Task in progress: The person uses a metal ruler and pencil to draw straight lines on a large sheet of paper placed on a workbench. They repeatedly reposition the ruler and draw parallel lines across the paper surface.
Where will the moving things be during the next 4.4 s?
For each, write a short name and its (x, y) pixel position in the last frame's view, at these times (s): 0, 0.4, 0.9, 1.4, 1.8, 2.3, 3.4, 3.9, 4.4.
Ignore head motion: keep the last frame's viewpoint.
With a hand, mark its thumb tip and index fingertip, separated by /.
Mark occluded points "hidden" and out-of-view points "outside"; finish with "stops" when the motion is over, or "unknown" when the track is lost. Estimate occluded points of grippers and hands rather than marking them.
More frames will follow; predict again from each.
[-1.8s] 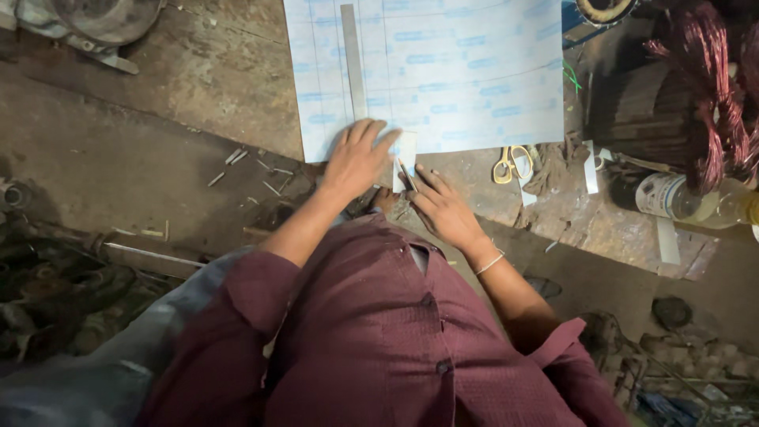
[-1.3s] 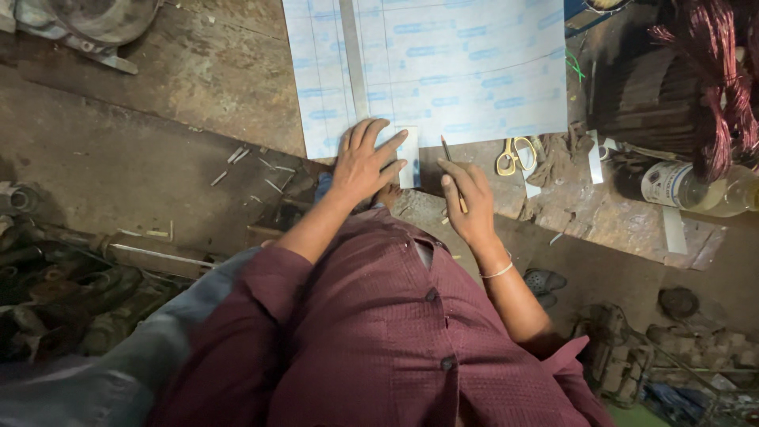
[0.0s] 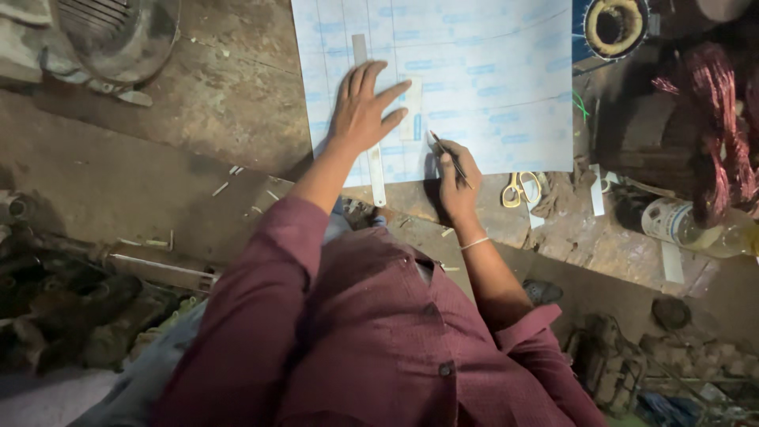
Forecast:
pencil: (451, 160) (450, 149) (439, 81) (438, 70) (445, 91) (448, 84) outside (451, 71) (420, 134)
small rectangular paper strip: (410, 109) (409, 99) (408, 94) (406, 92) (399, 46) (397, 6) outside (480, 33) (475, 66)
large white paper sheet with blue print: (432, 69) (432, 69) (432, 69) (432, 69) (432, 69) (432, 69) (432, 69) (432, 69) (414, 88)
left hand: (404, 110)/(407, 83) (402, 95)/(404, 66) (400, 90)/(401, 56) (398, 86)/(401, 52) (390, 31)/outside outside outside (349, 69)/(344, 27) (374, 121)/(363, 66)
right hand: (445, 151)/(444, 142) (447, 145)/(447, 135) (430, 71)/(429, 64) (429, 65)/(428, 61) (440, 79)/(438, 72) (440, 77)/(437, 68) outside (439, 72)/(443, 40) (406, 135)/(409, 117)

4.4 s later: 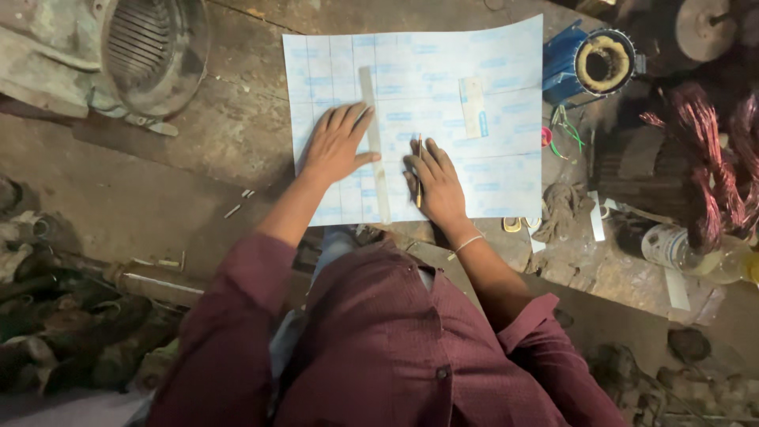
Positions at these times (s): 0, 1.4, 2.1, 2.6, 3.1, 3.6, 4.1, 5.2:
metal ruler: (375, 145) (388, 105) (388, 103) (389, 107) (395, 109) (397, 170) stops
pencil: (420, 172) (418, 168) (430, 146) (411, 139) (421, 146) (425, 226) stops
left hand: (378, 159)/(368, 110) (387, 138)/(382, 65) (386, 141)/(382, 63) (387, 137)/(380, 58) (391, 138)/(385, 60) (396, 208)/(390, 134) stops
right hand: (407, 174)/(410, 157) (395, 181)/(408, 156) (423, 142)/(416, 133) (403, 133)/(403, 119) (408, 144)/(409, 136) (400, 244)/(416, 209) stops

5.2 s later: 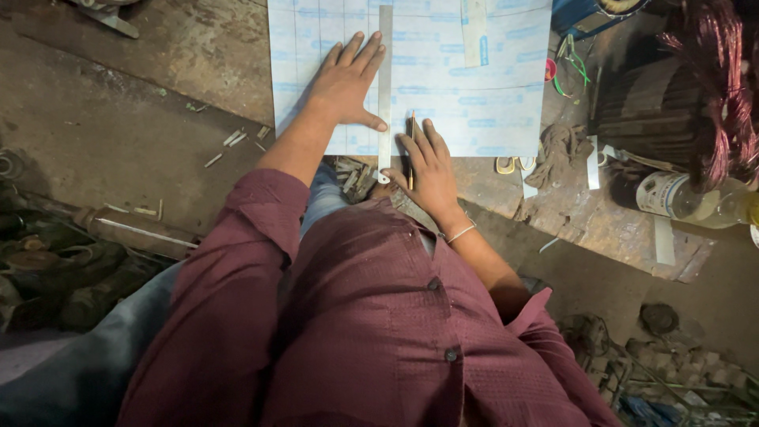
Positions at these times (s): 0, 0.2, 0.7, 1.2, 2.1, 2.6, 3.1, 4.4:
metal ruler: (385, 95) (386, 93) (386, 94) (386, 93) (390, 94) (395, 86) (371, 72) (349, 82)
pencil: (412, 152) (413, 150) (412, 149) (414, 149) (406, 109) (426, 177) (455, 72) (439, 180)
small rectangular paper strip: (474, 33) (474, 33) (474, 33) (474, 33) (474, 33) (474, 33) (447, 43) (399, 154)
left hand: (381, 133)/(380, 46) (381, 132)/(380, 45) (382, 131)/(379, 45) (381, 130)/(378, 42) (380, 125)/(378, 38) (385, 123)/(382, 41) (399, 132)/(418, 101) (391, 158)/(402, 132)
right hand: (384, 172)/(403, 135) (384, 172)/(403, 134) (385, 169)/(403, 132) (392, 157)/(405, 125) (400, 104)/(398, 85) (418, 171)/(412, 151) (456, 85)/(450, 54) (430, 178)/(431, 160)

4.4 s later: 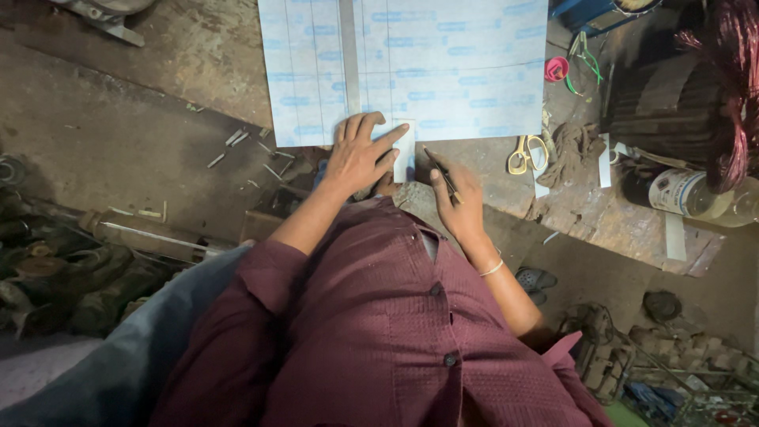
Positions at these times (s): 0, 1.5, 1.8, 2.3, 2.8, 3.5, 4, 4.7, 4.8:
pencil: (442, 174) (451, 103) (451, 100) (434, 24) (442, 42) (449, 46) outside outside (418, 6)
small rectangular paper strip: (402, 151) (401, 48) (402, 46) (399, 41) (398, 34) outside outside outside outside
left hand: (394, 153)/(405, 127) (393, 45)/(398, 11) (393, 39)/(398, 5) (389, 32)/outside (389, 22)/outside outside outside outside outside
right hand: (433, 172)/(434, 155) (437, 89)/(437, 81) (438, 84)/(441, 79) (423, 13)/(425, 6) (432, 29)/(431, 25) (431, 32)/(430, 29) outside outside outside

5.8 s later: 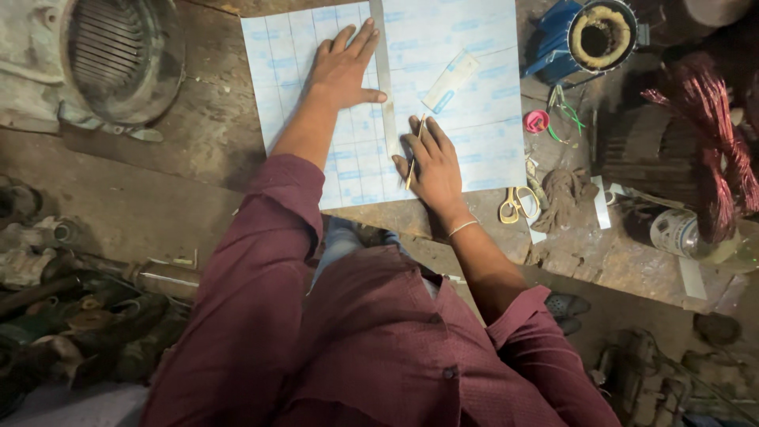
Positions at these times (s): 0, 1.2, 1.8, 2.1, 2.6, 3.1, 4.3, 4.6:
metal ruler: (384, 77) (385, 76) (391, 83) (390, 78) (395, 156) stops
pencil: (415, 153) (416, 105) (407, 37) (436, 186) (430, 228) stops
left hand: (382, 101)/(373, 29) (382, 110)/(373, 31) (387, 115)/(376, 36) (388, 116)/(378, 37) (395, 196)/(385, 123) stops
right hand: (396, 156)/(405, 137) (404, 102)/(403, 98) (392, 32)/(393, 23) (424, 183)/(425, 169) (407, 237)/(424, 210) (405, 238)/(422, 212) (404, 236)/(419, 210) (414, 228)/(419, 208)

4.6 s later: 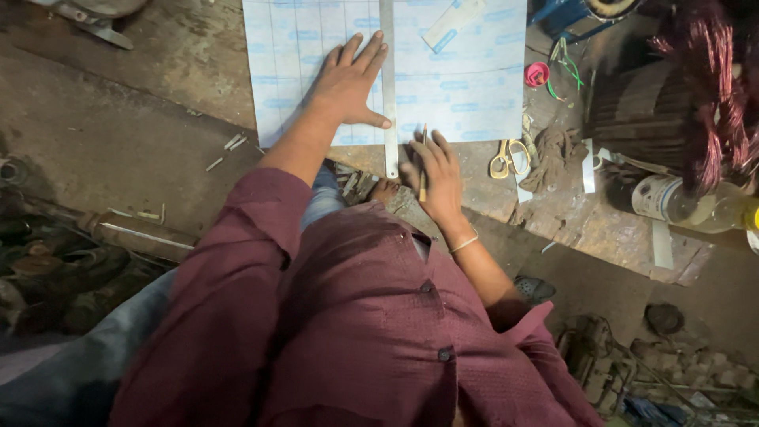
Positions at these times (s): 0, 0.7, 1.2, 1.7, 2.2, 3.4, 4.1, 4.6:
metal ruler: (389, 88) (391, 88) (394, 80) (342, 81) (340, 90) stops
pencil: (423, 164) (409, 113) (426, 174) (441, 97) (432, 207) (431, 173) (448, 143) (451, 120)
small rectangular paper strip: (453, 23) (453, 23) (453, 23) (446, 49) (399, 169) (400, 160) (405, 105) (407, 67)
left hand: (384, 130)/(382, 45) (384, 124)/(382, 41) (388, 122)/(386, 36) (379, 143)/(392, 110) (393, 180)/(402, 153) (394, 172)/(404, 145) (395, 104)/(402, 72) (396, 57)/(403, 20)
right hand: (408, 163)/(415, 142) (403, 107)/(403, 87) (416, 163)/(414, 147) (442, 103)/(432, 80) (420, 205)/(417, 190) (419, 169)/(420, 156) (441, 134)/(442, 125) (444, 111)/(444, 103)

